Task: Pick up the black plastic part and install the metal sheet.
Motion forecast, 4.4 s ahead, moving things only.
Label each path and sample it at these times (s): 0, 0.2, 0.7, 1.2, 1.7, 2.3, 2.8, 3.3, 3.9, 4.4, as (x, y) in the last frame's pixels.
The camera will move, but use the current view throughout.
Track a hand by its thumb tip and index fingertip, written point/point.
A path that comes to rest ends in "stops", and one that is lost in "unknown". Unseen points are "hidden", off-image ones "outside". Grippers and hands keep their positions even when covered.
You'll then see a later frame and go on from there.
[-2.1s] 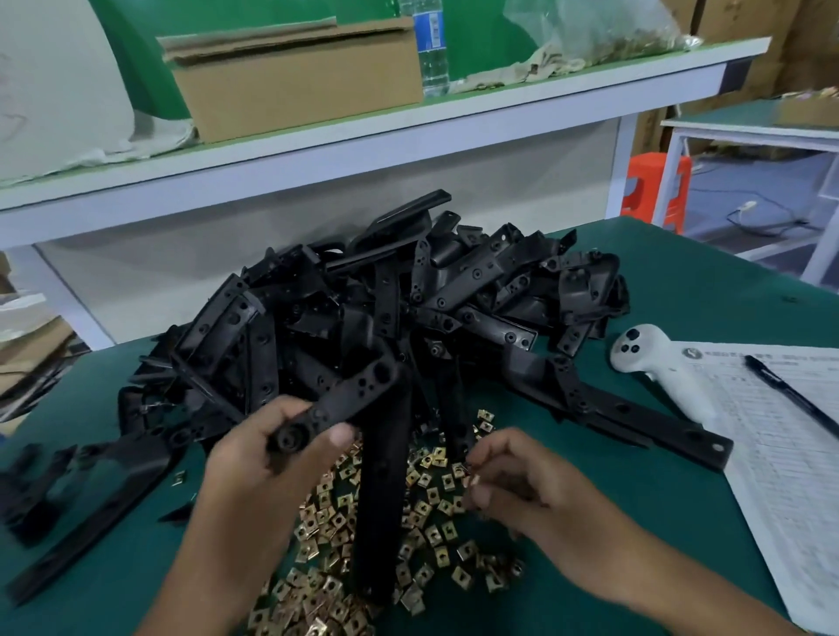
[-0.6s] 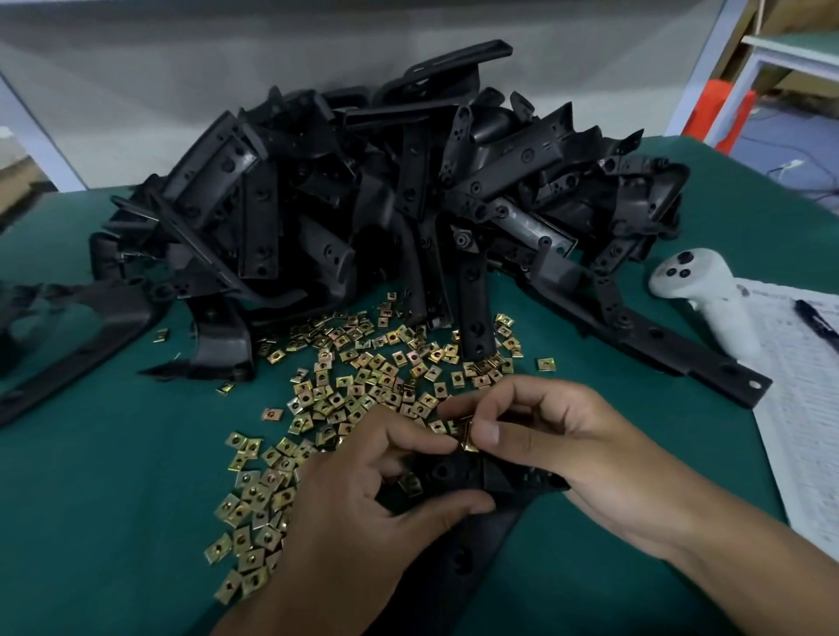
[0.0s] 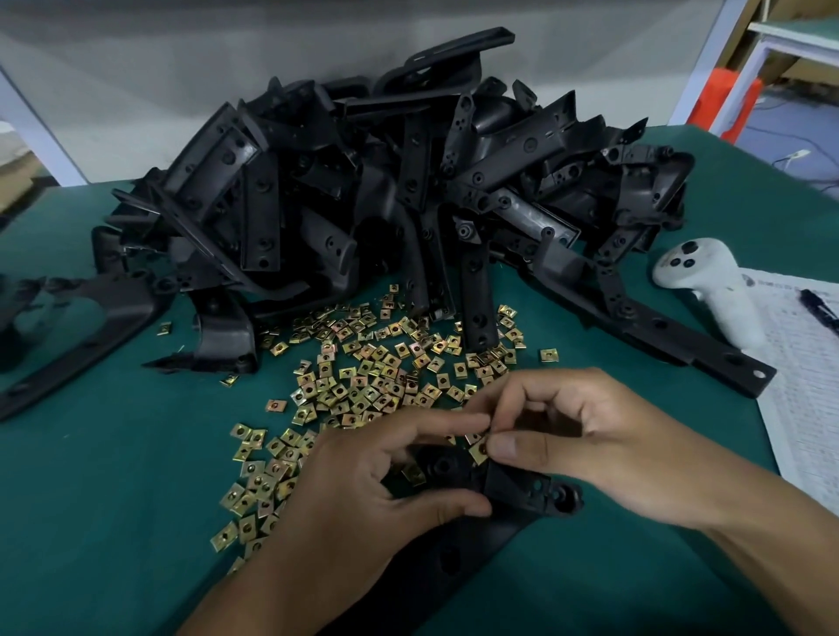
black plastic bracket: (456, 540) (454, 540) (457, 567) (440, 514) (442, 486) (435, 512) (428, 511) (426, 511) (423, 510) (418, 502)
brass metal clip: (480, 450) (476, 452) (510, 494) (454, 433) (426, 405) (434, 429) (430, 425) (429, 424) (428, 422) (415, 411)
brass metal clip: hidden hidden hidden (507, 379) (499, 377) (495, 384) (494, 402) (490, 400) (491, 406) (475, 412)
left hand: (501, 506)/(495, 423) (497, 508)/(484, 436) (510, 540)/(503, 474) (466, 462)/(459, 414) (443, 425)/(427, 380) (468, 467)/(441, 409) (467, 461)/(436, 405) (465, 460)/(436, 404) (463, 457)/(434, 402) (449, 439)/(419, 394)
right hand: (480, 437)/(495, 449) (478, 441)/(473, 445) (508, 490)/(504, 490) (519, 397)/(491, 366) (519, 389)/(491, 364) (513, 379)/(487, 366) (504, 396)/(477, 382) (505, 396)/(477, 382) (498, 403)/(474, 387) (476, 452)/(464, 391)

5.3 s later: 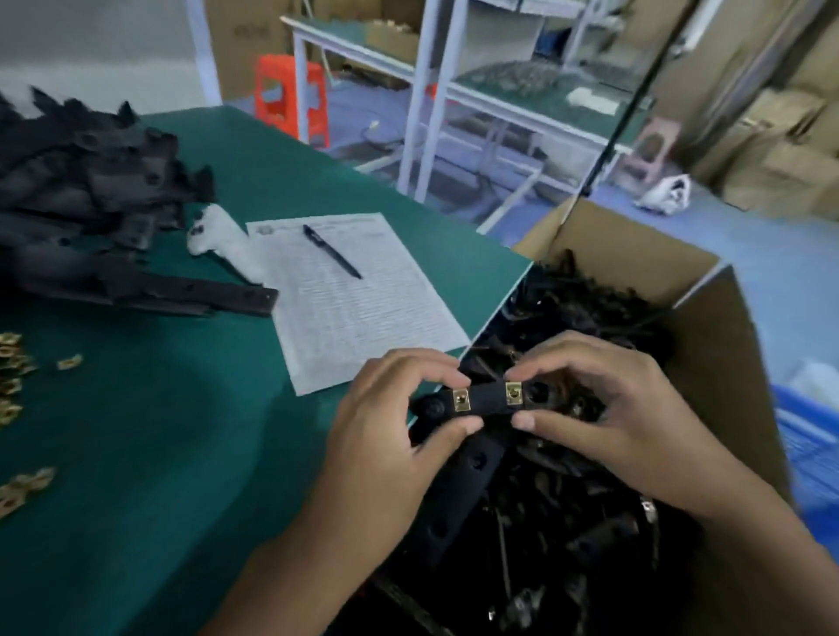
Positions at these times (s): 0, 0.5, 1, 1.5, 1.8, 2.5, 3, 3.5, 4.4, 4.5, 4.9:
left hand: (472, 421)/(464, 383) (375, 419)/(367, 381) outside outside outside outside outside outside outside outside outside

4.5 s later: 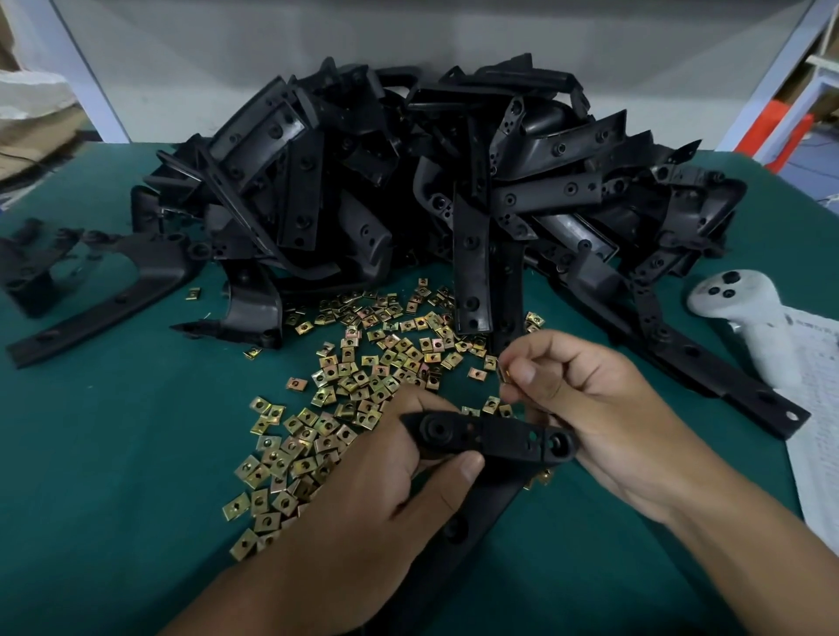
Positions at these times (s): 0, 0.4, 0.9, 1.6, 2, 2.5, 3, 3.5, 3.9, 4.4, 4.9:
black plastic bracket: (461, 514) (457, 516) (455, 521) (440, 506) (434, 475) (444, 492) (430, 516) (425, 518) (414, 512) (416, 503) (397, 467)
brass metal clip: (502, 372) (493, 400) (487, 414) (462, 414) (437, 387) (428, 408) (437, 422) (437, 423) (426, 412) (414, 397) (369, 365)
brass metal clip: hidden hidden hidden hidden (528, 371) (516, 367) (503, 380) (491, 399) (478, 419) (471, 477) (465, 531)
left hand: (480, 462)/(473, 448) (487, 466)/(479, 458) (492, 468)/(475, 459) (469, 438)/(467, 380) (447, 410)/(450, 372) (475, 451)/(457, 400) (474, 450)/(456, 413) (473, 452)/(456, 417) (463, 433)/(448, 402) (453, 421)/(434, 393) (418, 377)/(386, 359)
right hand: (505, 365)/(500, 367) (504, 402)/(486, 387) (496, 411)/(472, 398) (497, 415)/(450, 390) (527, 397)/(500, 334) (524, 354)/(506, 358) (515, 379)/(496, 365) (506, 389)/(483, 378) (483, 407)/(476, 402) (474, 405)/(466, 381) (471, 564)/(452, 506)

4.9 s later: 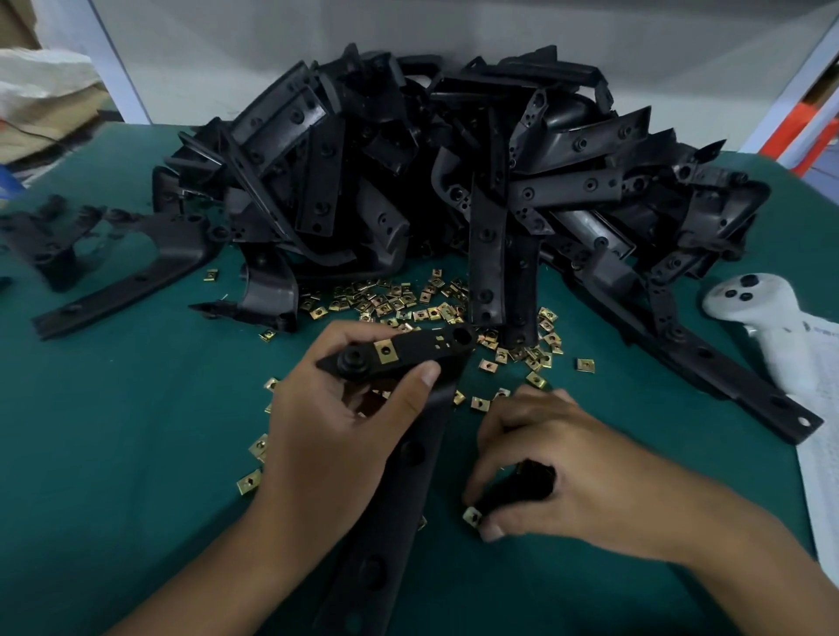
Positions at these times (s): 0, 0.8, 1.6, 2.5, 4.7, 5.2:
black plastic bracket: (413, 449) (442, 506) (439, 515) (435, 497) hidden hidden
brass metal clip: (385, 350) (446, 406) (456, 418) (441, 393) hidden hidden
brass metal clip: (472, 517) (524, 374) (507, 397) (506, 401) hidden hidden
left hand: (434, 364)/(402, 345) (483, 433)/(466, 396) (491, 447)/(475, 411) (482, 421)/(466, 387) unknown
right hand: (477, 549)/(460, 492) (548, 364)/(524, 364) (524, 383)/(498, 380) (507, 437)/(500, 384) unknown

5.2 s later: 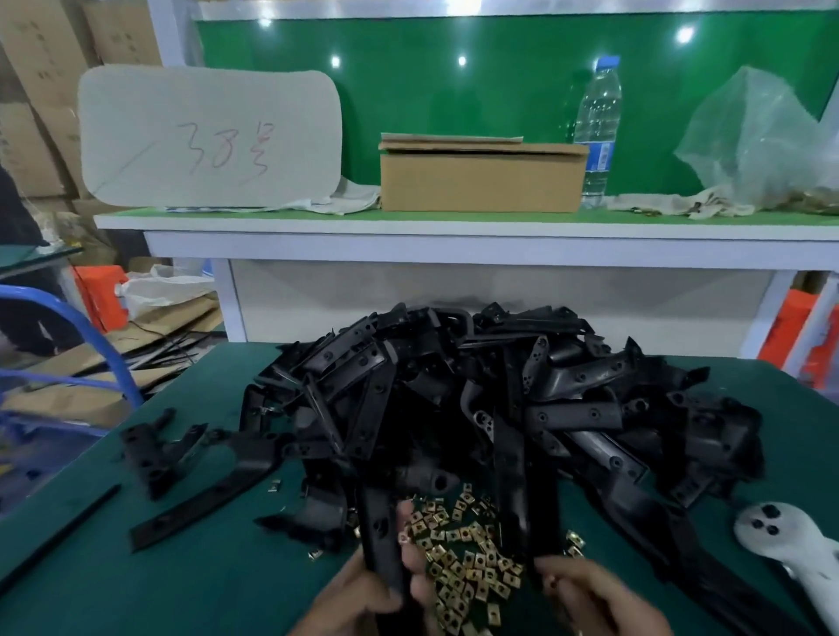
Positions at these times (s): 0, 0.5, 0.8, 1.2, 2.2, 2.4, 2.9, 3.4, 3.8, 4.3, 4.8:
black plastic bracket: hidden (450, 588) (456, 629) outside outside outside outside outside outside outside outside
brass metal clip: hidden (563, 586) (551, 593) (549, 591) outside outside outside outside outside (464, 593) (449, 595)

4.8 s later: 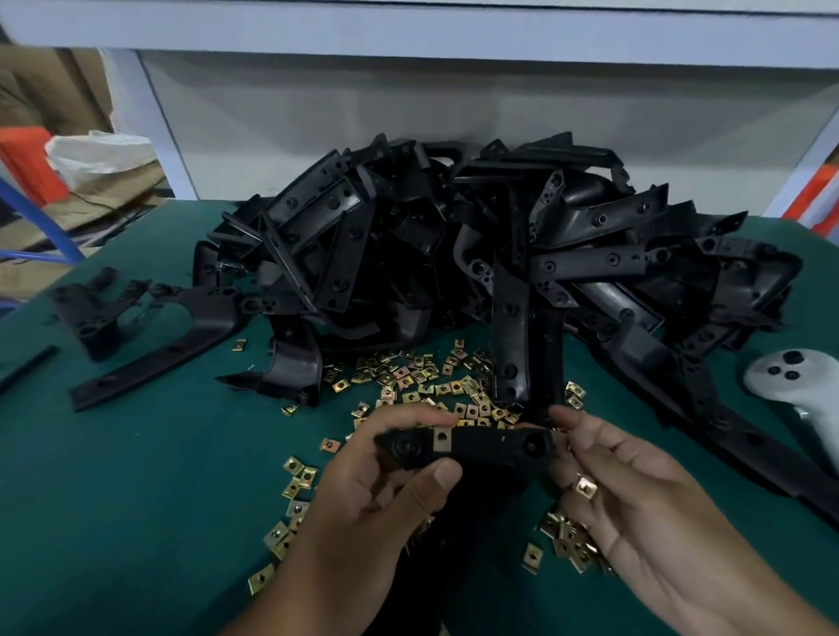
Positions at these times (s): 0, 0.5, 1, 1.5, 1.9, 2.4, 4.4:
black plastic bracket: (452, 522) (471, 536) (483, 578) (476, 590) (474, 589) (470, 573) hidden
brass metal clip: (442, 439) (454, 451) (486, 493) (487, 496) (486, 495) (465, 471) hidden
brass metal clip: (585, 488) (547, 430) (553, 438) (542, 458) (536, 470) (528, 461) hidden
left hand: (463, 479)/(450, 424) (480, 499)/(464, 445) (508, 531)/(492, 462) (505, 546)/(496, 478) (508, 546)/(494, 472) (480, 512)/(477, 456) outside/(805, 525)
right hand: (571, 439)/(540, 412) (558, 456)/(529, 416) (561, 455)/(540, 439) (548, 465)/(527, 447) (548, 478)/(528, 466) (521, 542)/(517, 457) unknown

